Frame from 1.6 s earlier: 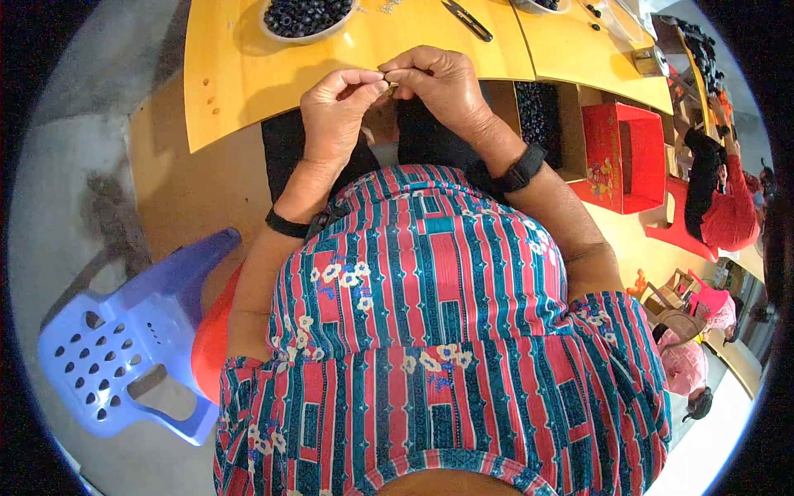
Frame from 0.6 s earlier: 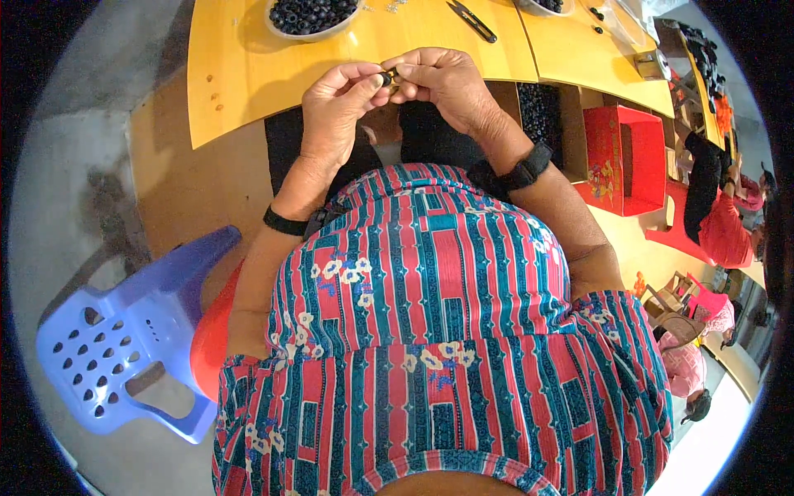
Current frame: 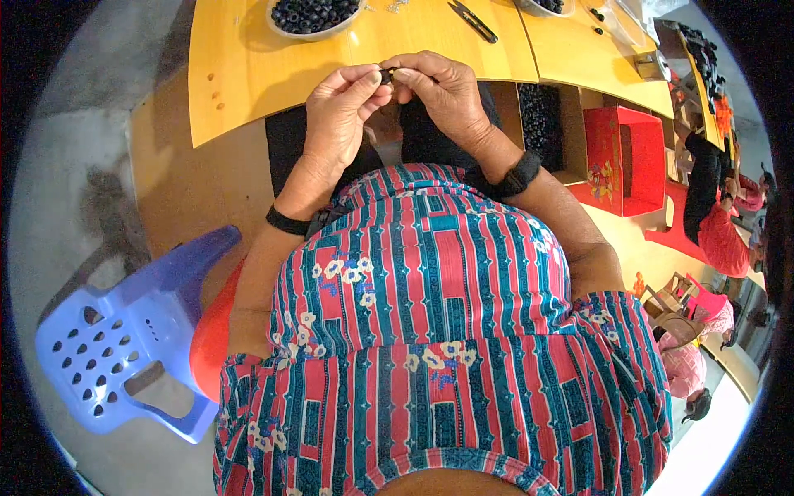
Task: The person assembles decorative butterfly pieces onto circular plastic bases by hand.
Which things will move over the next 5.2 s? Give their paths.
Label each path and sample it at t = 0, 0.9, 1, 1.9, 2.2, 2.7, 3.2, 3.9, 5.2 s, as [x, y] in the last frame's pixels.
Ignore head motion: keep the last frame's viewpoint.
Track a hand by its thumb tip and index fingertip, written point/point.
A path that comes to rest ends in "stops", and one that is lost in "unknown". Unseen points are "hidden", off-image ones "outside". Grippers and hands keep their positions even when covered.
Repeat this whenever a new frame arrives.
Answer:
left hand: [370, 75]/[375, 71] [372, 76]/[377, 70] [374, 77]/[378, 70] [376, 75]/[378, 62] [374, 70]/[379, 60] [379, 72]/[384, 57] [379, 71]/[383, 59] [377, 73]/[379, 65] [415, 93]/[404, 73]
right hand: [398, 73]/[387, 69] [402, 73]/[392, 73] [404, 72]/[386, 69] [400, 85]/[377, 80] [399, 84]/[380, 75] [399, 86]/[383, 70] [399, 84]/[400, 70] [398, 84]/[406, 79] [402, 89]/[390, 79]

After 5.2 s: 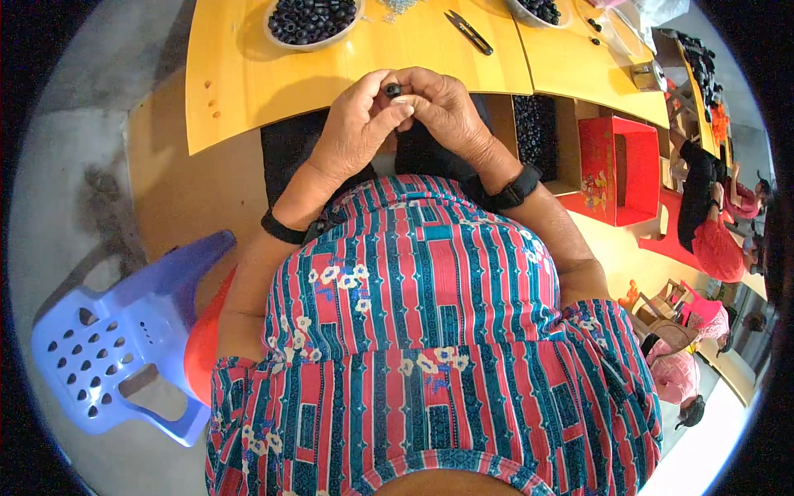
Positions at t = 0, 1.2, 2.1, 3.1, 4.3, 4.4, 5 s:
black plastic toggle assembly: [393, 91] [395, 97] [399, 94] [392, 82] [412, 38] [414, 31] outside
left hand: [411, 105]/[401, 84] [383, 84]/[401, 77] [412, 109]/[407, 89] [375, 79]/[380, 63] [407, 39]/[412, 29] [418, 32]/[423, 24] [509, 4]/outside
right hand: [398, 101]/[387, 90] [400, 107]/[401, 102] [399, 108]/[394, 95] [402, 91]/[391, 72] [418, 39]/[410, 42] [427, 29]/[419, 37] [529, 1]/[508, 4]

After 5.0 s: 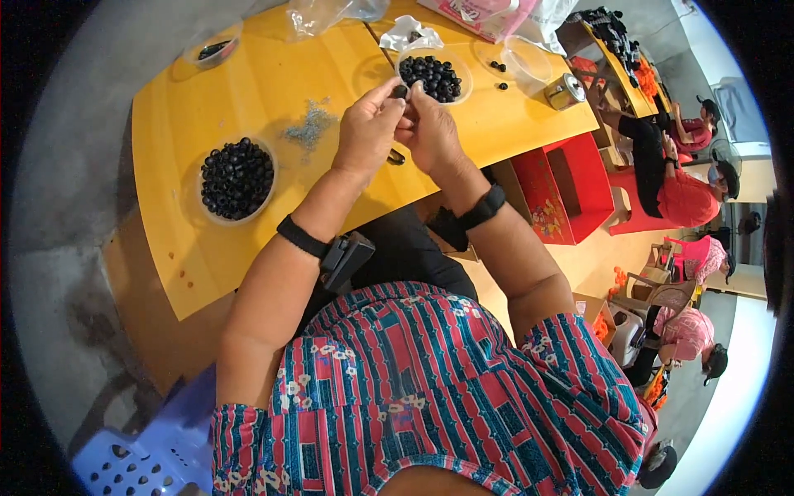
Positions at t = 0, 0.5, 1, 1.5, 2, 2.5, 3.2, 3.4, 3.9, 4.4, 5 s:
round black plastic base: hidden hidden hidden hidden [259, 188] [312, 219] [321, 235] [322, 239] [322, 237] [322, 234] [321, 231]
left hand: [401, 102]/[404, 87] [363, 220]/[371, 210] [330, 238]/[335, 226] [340, 233]/[340, 221] [336, 232]/[340, 220] [298, 223]/[315, 220] [312, 241]/[324, 232] [315, 244]/[326, 238] [315, 242]/[325, 235] stops
right hand: [421, 84]/[401, 98] [432, 63]/[433, 53] [296, 178]/[288, 170] [253, 199]/[243, 185] [265, 196]/[255, 183] [315, 226]/[309, 216] [263, 199]/[258, 194] [248, 209]/[236, 203] [245, 205]/[238, 198] [258, 196]/[247, 202] [259, 196]/[255, 199]

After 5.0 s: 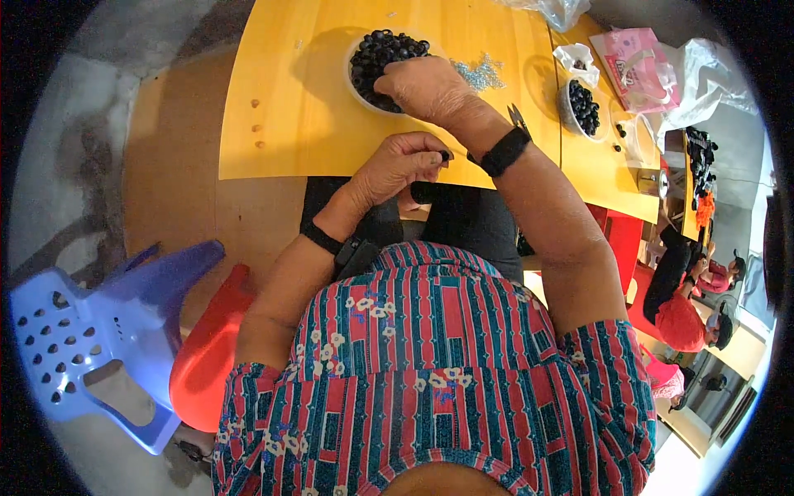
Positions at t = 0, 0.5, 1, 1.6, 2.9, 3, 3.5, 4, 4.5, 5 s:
round black plastic base: [444, 156] [439, 149] [431, 132] [419, 128] [421, 129] [422, 128] [426, 121] [425, 119] [424, 118] [428, 124]
small black plastic insert: hidden [414, 77] [448, 119] [445, 125] hidden hidden hidden hidden [467, 140] hidden
left hand: [435, 159]/[445, 158] [431, 148]/[441, 147] [423, 134]/[434, 130] [411, 129]/[421, 125] [415, 131]/[424, 127] [415, 131]/[425, 127] [422, 124]/[427, 121] [420, 122]/[429, 121] [420, 121]/[432, 117] [423, 128]/[432, 121]
right hand: [399, 91]/[390, 92] [414, 87]/[408, 75] [456, 129]/[455, 122] [446, 132]/[450, 122] [430, 99]/[436, 97] [434, 103]/[441, 101] [447, 121]/[449, 116] [439, 126]/[440, 122] [444, 128]/[440, 118] [445, 131]/[448, 125]

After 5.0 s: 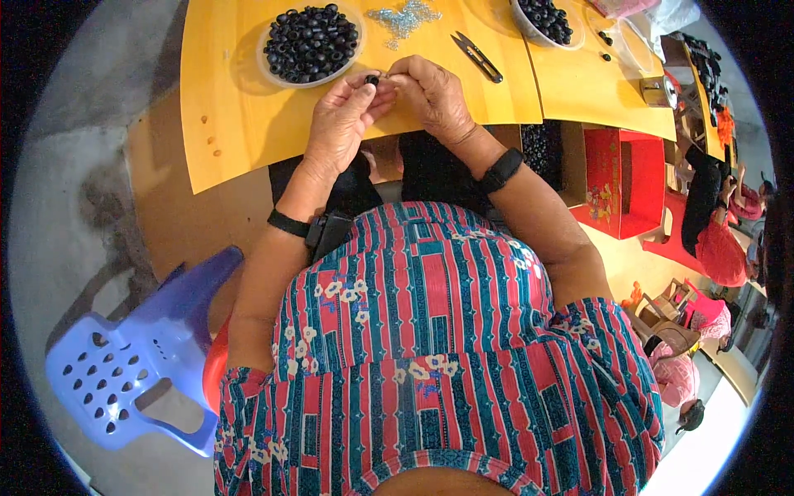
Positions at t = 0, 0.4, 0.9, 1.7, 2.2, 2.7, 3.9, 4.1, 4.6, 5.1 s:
small black plastic insert: hidden hidden hidden [420, 82] [426, 69] [423, 65] [406, 76] [403, 78] [394, 83] [392, 81]
left hand: [367, 86]/[378, 77] [377, 89]/[378, 77] [381, 92]/[385, 82] [364, 84]/[382, 87] [358, 84]/[377, 87] [357, 84]/[376, 87] [360, 88]/[375, 91] [361, 89]/[379, 88] [356, 96]/[376, 94] [363, 94]/[379, 81]
right hand: [391, 82]/[394, 75] [391, 90]/[394, 84] [395, 85]/[396, 85] [386, 88]/[378, 78] [421, 70]/[407, 58] [422, 68]/[407, 62] [415, 80]/[405, 70] [410, 82]/[401, 72] [402, 85]/[390, 75] [399, 86]/[387, 75]

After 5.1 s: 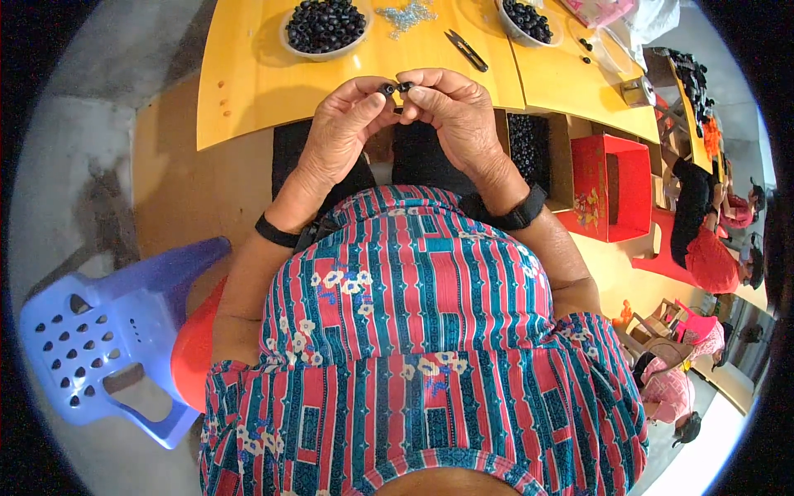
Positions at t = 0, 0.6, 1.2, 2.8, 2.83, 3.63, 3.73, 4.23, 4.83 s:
left hand: [376, 97]/[392, 87] [376, 98]/[385, 83] [378, 98]/[382, 83] [393, 101]/[389, 89] [393, 101]/[389, 89] [386, 95]/[390, 80] [383, 90]/[389, 79] [382, 96]/[387, 85] [388, 97]/[387, 86]

